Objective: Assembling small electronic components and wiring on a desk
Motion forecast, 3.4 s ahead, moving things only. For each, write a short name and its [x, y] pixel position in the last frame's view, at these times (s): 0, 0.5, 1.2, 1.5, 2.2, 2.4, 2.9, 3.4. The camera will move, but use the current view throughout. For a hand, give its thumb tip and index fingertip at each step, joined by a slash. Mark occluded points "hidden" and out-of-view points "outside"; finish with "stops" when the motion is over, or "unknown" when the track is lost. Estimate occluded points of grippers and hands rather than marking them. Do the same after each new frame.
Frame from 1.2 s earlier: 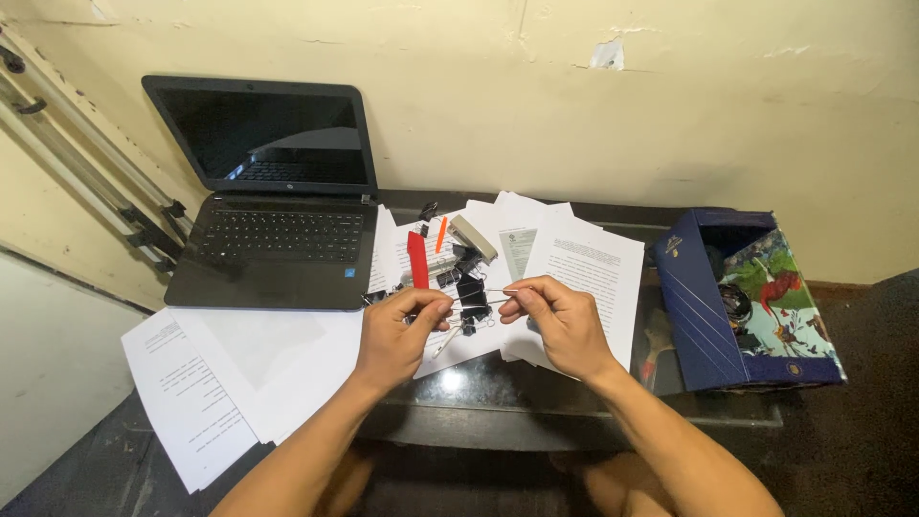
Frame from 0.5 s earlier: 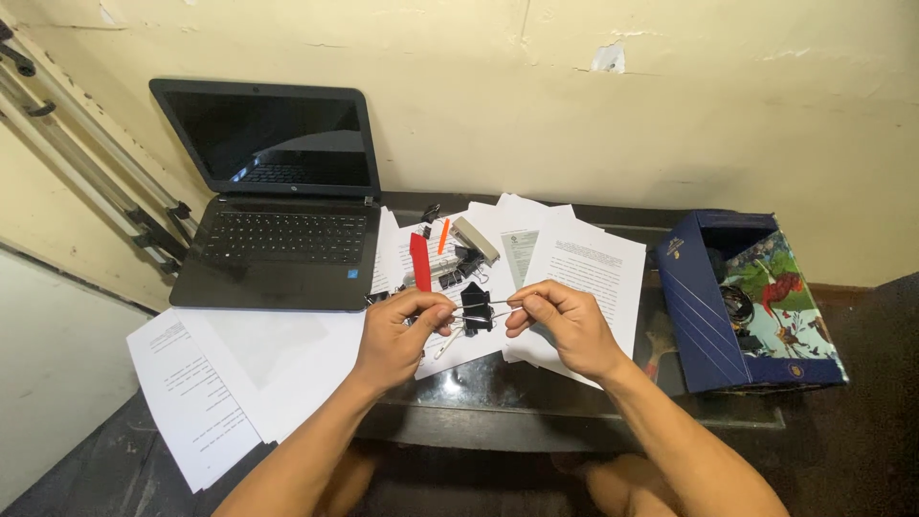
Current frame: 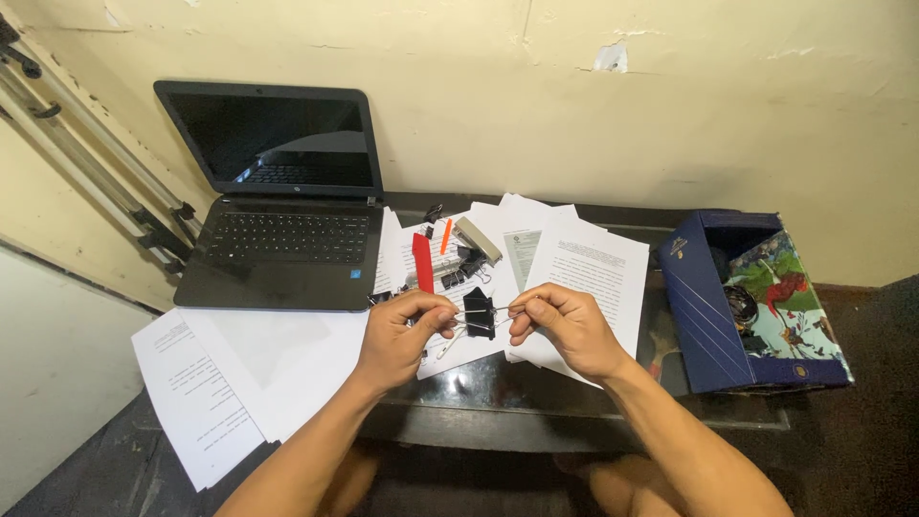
left hand: [451, 310]/[456, 315] [454, 314]/[458, 320] [470, 322]/[461, 300] [461, 318]/[463, 305] [468, 334]/[466, 306] [471, 336]/[459, 300] stops
right hand: [531, 301]/[513, 304] [527, 308]/[509, 316] [498, 319]/[487, 317] [488, 340]/[503, 272] [499, 327]/[498, 304] [492, 334]/[491, 304] stops

